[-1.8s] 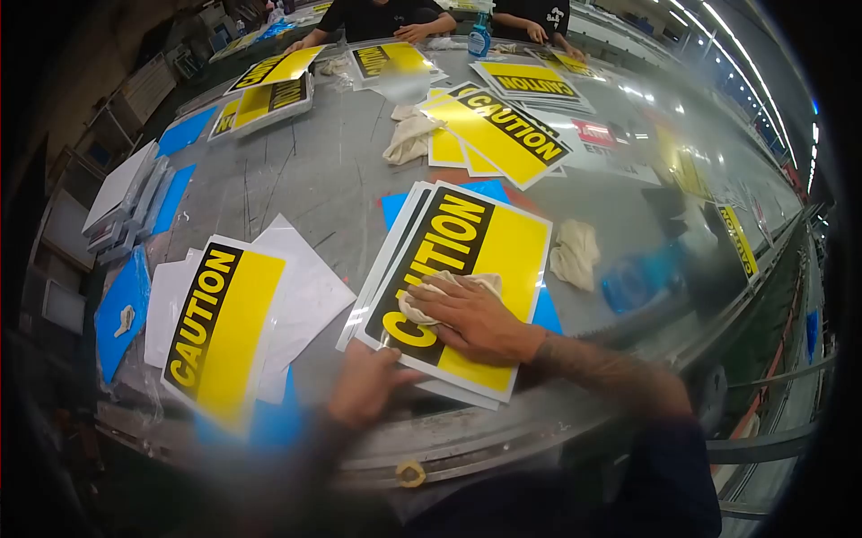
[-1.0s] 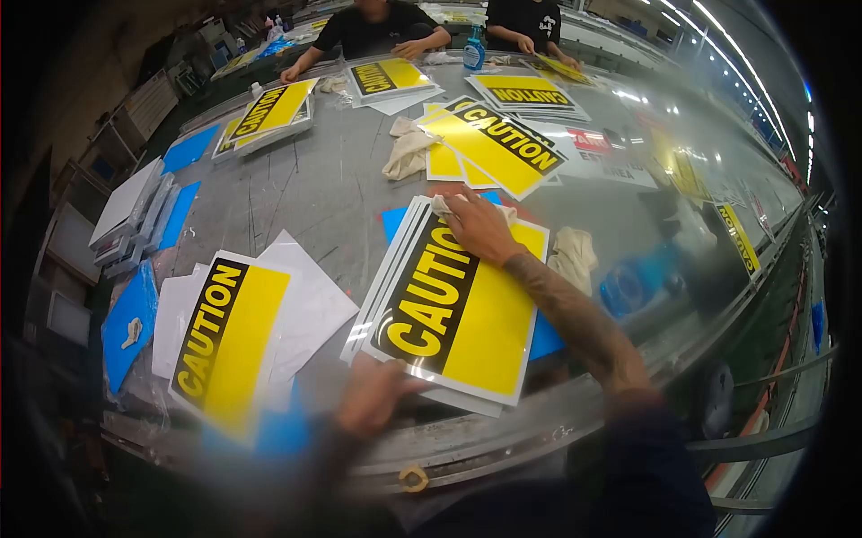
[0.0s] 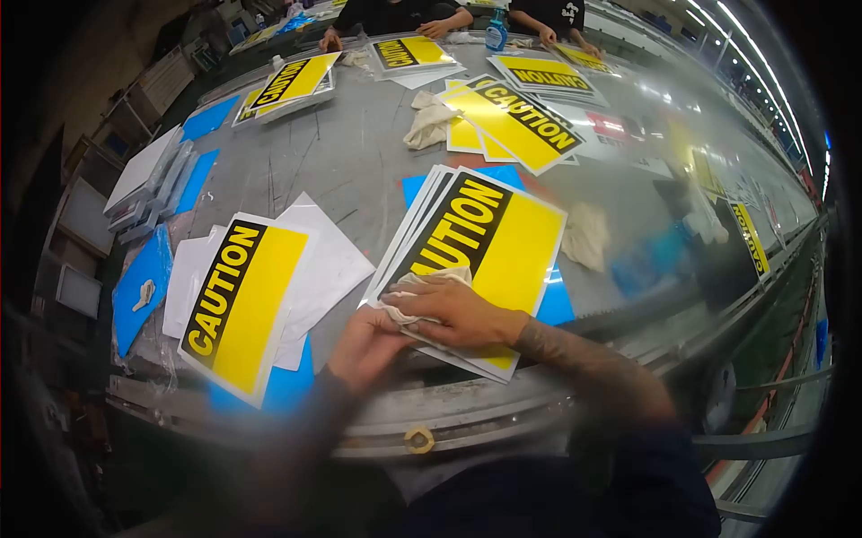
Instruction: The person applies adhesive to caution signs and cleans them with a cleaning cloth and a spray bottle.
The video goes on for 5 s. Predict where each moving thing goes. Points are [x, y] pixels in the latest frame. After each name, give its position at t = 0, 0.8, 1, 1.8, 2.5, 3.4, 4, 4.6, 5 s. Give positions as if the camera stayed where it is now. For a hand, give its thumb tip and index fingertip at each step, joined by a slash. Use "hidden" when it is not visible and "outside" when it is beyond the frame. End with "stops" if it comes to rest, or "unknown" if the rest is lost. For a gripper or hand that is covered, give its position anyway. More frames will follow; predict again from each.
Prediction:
white cleaning cloth: [422, 296] [447, 256] [457, 213] [444, 271] [507, 231] [440, 308] [531, 164] [454, 292] [535, 189]
yellow caution sign: [481, 268] [480, 262] [480, 263] [464, 256] [460, 255] [457, 250] [457, 258] stops
left hand: [395, 321]/[414, 290] [395, 292]/[408, 287] [398, 294]/[408, 291] [410, 317]/[405, 292] [393, 298]/[396, 281] [413, 320]/[402, 286] [412, 320]/[404, 289] [415, 322]/[408, 289] [412, 326]/[406, 297]
right hand: [416, 326]/[389, 301] [438, 277]/[424, 251] [441, 231]/[429, 209] [445, 286]/[427, 257] [466, 280]/[452, 254] [444, 318]/[439, 294] [522, 171]/[515, 157] [483, 303]/[449, 282] [538, 206]/[523, 180]

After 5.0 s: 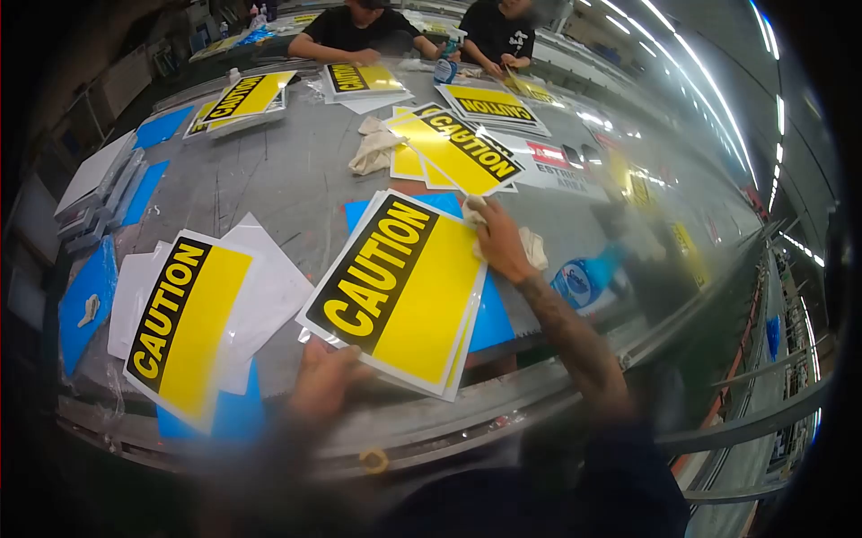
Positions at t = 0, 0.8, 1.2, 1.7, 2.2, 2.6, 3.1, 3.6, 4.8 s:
white cleaning cloth: [475, 215] [475, 248] [504, 246] [504, 242] [505, 239] [459, 265] [489, 190] [464, 195] [335, 320]
right hand: [478, 231]/[464, 207] [475, 267]/[465, 242] [495, 263]/[487, 245] [494, 259]/[487, 245] [495, 251]/[487, 239] [445, 298]/[429, 271] [478, 206]/[476, 184] [454, 199]/[454, 193] [346, 323]/[323, 302]

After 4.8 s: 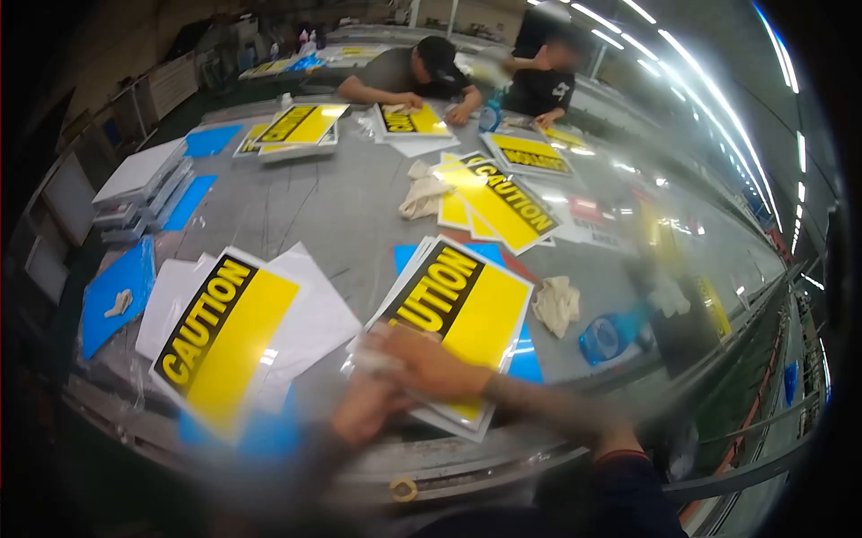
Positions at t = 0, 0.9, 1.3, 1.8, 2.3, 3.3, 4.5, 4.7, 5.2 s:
white cleaning cloth: [380, 356] [412, 293] [466, 251] [504, 259] [548, 307] [449, 358] [387, 354] [439, 254] [423, 290]
yellow caution sign: [451, 323] [447, 333] [439, 332] [440, 327] [225, 304] [225, 328] stops
left hand: [402, 385]/[400, 356] [402, 384]/[402, 358] [398, 380]/[397, 352] [400, 383]/[396, 354] [166, 374]/[160, 346] [394, 389]/[376, 339] [367, 378]/[366, 319] [368, 380]/[381, 344] [367, 378]/[384, 349]
right hand: [390, 360]/[371, 338] [408, 308]/[399, 290] [465, 271]/[460, 251] [506, 266]/[500, 254] [524, 307]/[518, 287] [456, 382]/[438, 356] [397, 358]/[380, 339] [437, 274]/[432, 259] [425, 292]/[417, 272]

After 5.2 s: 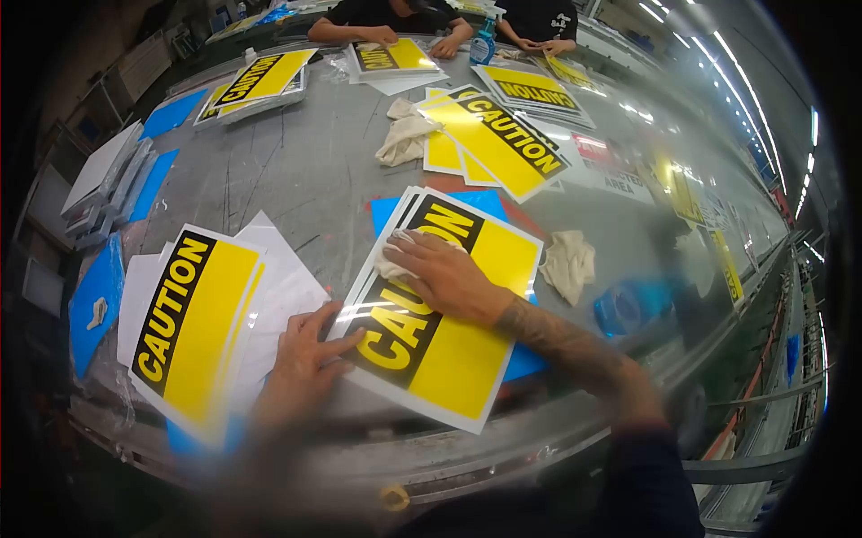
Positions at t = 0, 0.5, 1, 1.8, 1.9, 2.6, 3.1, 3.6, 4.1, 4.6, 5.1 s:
white cleaning cloth: [407, 256] [469, 226] [497, 227] [435, 222] [431, 212] [405, 262] [388, 367] [490, 337] stops
left hand: [346, 370]/[362, 334] [345, 370]/[361, 337] [345, 369]/[360, 336] [345, 371]/[361, 334] [346, 371]/[361, 334] [349, 372]/[336, 299] [342, 372]/[336, 310] [328, 371]/[338, 339] [337, 364]/[364, 358] [334, 369]/[369, 359] [339, 362]/[376, 356]
right hand: [410, 258]/[399, 233] [467, 245]/[461, 223] [491, 250]/[483, 227] [430, 234]/[422, 221] [426, 227]/[421, 213] [394, 301]/[379, 285] [395, 392]/[370, 379] [488, 364]/[470, 351] stops

